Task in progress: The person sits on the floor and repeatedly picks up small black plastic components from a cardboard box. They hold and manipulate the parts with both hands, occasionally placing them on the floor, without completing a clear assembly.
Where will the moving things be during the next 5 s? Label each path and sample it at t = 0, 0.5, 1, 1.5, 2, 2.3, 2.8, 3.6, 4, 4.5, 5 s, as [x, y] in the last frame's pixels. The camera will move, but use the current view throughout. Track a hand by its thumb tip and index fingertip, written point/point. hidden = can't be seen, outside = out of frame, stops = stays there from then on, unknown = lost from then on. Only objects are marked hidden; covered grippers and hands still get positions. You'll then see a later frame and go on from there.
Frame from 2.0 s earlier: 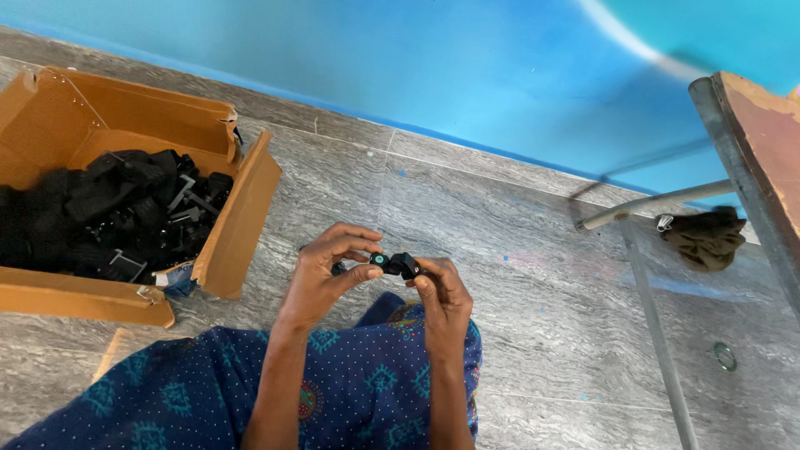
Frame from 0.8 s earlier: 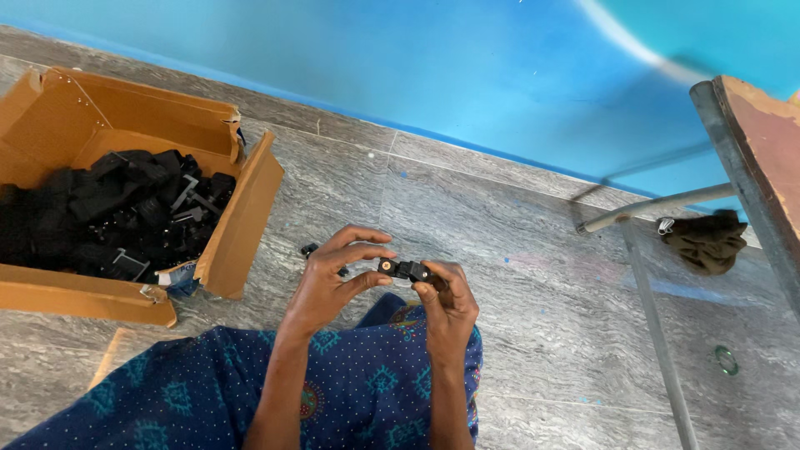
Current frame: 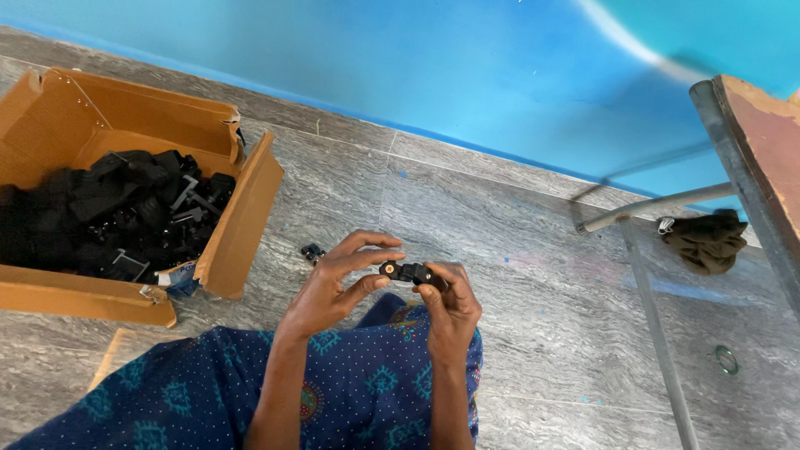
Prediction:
left hand: [390, 284]/[402, 255] [395, 285]/[382, 258] [393, 283]/[405, 252] [397, 289]/[382, 261] [397, 291]/[407, 253] [392, 290]/[404, 262] [400, 286]/[381, 262] [398, 286]/[383, 260] [399, 292]/[400, 247] [402, 284]/[386, 260] [397, 285]/[399, 246]

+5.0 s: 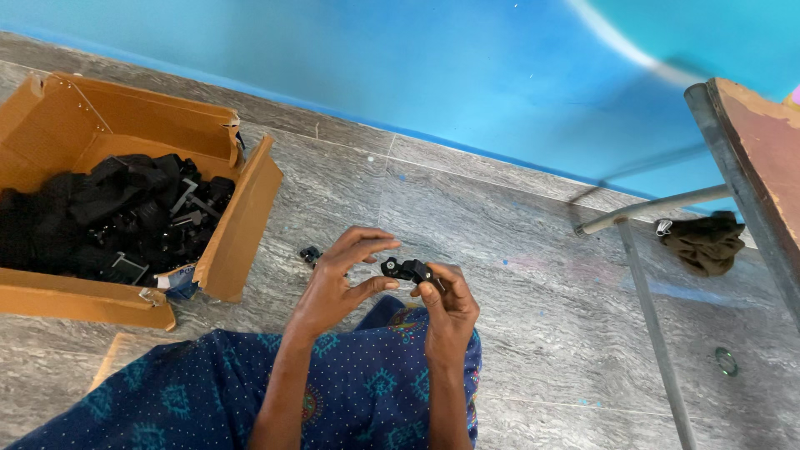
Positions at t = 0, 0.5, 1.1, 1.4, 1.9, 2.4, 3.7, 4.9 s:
left hand: [397, 286]/[399, 247] [398, 288]/[383, 263] [395, 284]/[407, 254] [396, 288]/[389, 263] [397, 281]/[401, 249] [401, 281]/[396, 255] [397, 283]/[407, 255] [396, 294]/[406, 268]

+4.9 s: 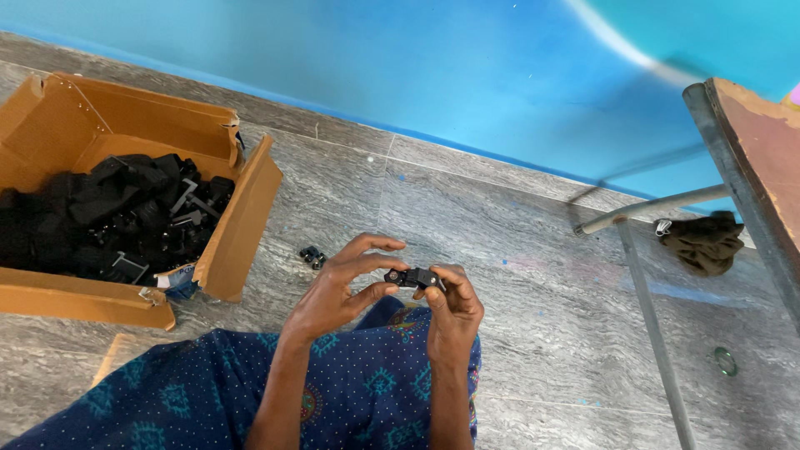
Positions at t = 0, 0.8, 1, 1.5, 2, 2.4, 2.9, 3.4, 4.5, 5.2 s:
small black plastic mount: [411, 278] [416, 271] [416, 272] [416, 274] [412, 274] [414, 273] [408, 272] [401, 256] [387, 238] [390, 240]
left hand: [396, 294]/[406, 268] [399, 291]/[408, 254] [393, 284]/[403, 259] [400, 287]/[394, 262] [405, 292]/[394, 257] [399, 286]/[405, 261] [401, 287]/[389, 253] [395, 268]/[396, 247] [385, 250]/[379, 231] [385, 251]/[381, 232]
right hand: [426, 289]/[433, 271] [434, 285]/[439, 268] [435, 284]/[439, 268] [432, 286]/[436, 270] [429, 288]/[434, 270] [432, 286]/[437, 269] [424, 286]/[429, 270] [429, 275]/[432, 250] [402, 277]/[413, 245] [399, 277]/[420, 241]

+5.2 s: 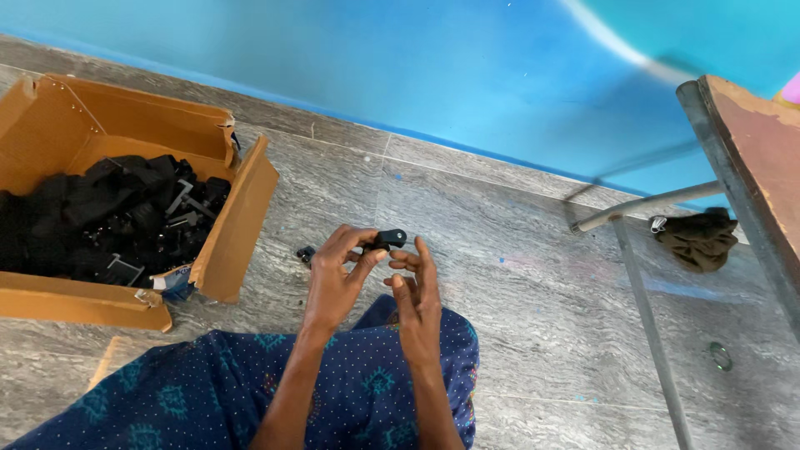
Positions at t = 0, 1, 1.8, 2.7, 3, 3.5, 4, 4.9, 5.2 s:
small black plastic mount: [386, 239] [374, 239] [383, 247] [398, 259] [399, 263] [387, 248] [376, 239] [374, 238] [351, 189]
left hand: [382, 251]/[378, 232] [370, 253]/[366, 235] [379, 256]/[377, 238] [391, 269]/[392, 252] [391, 273]/[395, 257] [382, 260]/[380, 242] [373, 251]/[368, 233] [371, 250]/[369, 232] [357, 228]/[330, 188]
right hand: [396, 276]/[417, 240] [400, 279]/[417, 245] [377, 287]/[404, 247] [410, 270]/[408, 251] [403, 274]/[406, 260] [401, 281]/[405, 246] [393, 281]/[396, 248] [384, 259]/[384, 233] [359, 192]/[354, 185]

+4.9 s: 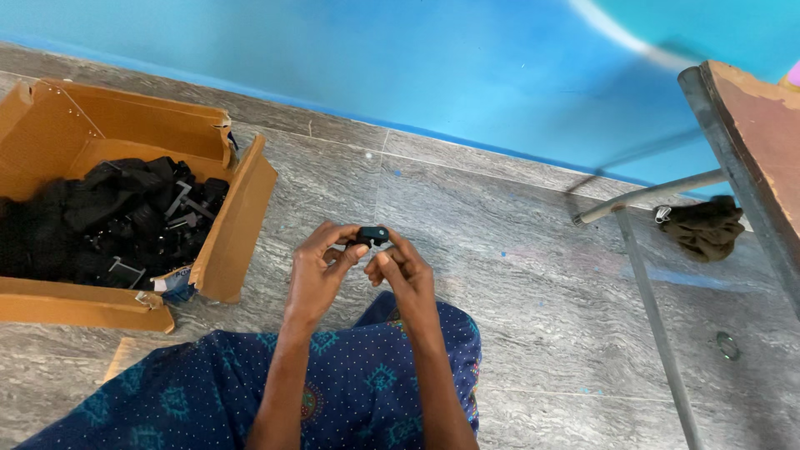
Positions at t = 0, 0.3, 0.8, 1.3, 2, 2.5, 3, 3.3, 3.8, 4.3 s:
small black plastic mount: [369, 235] [344, 186] [311, 138] [321, 160] [341, 219] [343, 221] [347, 223] [340, 223] stops
left hand: [366, 247]/[363, 229] [349, 225]/[320, 186] outside/[581, 420] [462, 302]/[464, 279] [342, 232]/[335, 215] [342, 234]/[337, 215] [347, 236]/[342, 221] [339, 238]/[333, 222] stops
right hand: [379, 256]/[379, 229] [351, 189]/[347, 182] [312, 133]/[309, 132] [327, 162]/[323, 157] [354, 246]/[358, 215] [358, 261]/[373, 220] [359, 267]/[370, 230] [353, 269]/[353, 240] [345, 277]/[346, 245] [339, 284]/[335, 255]

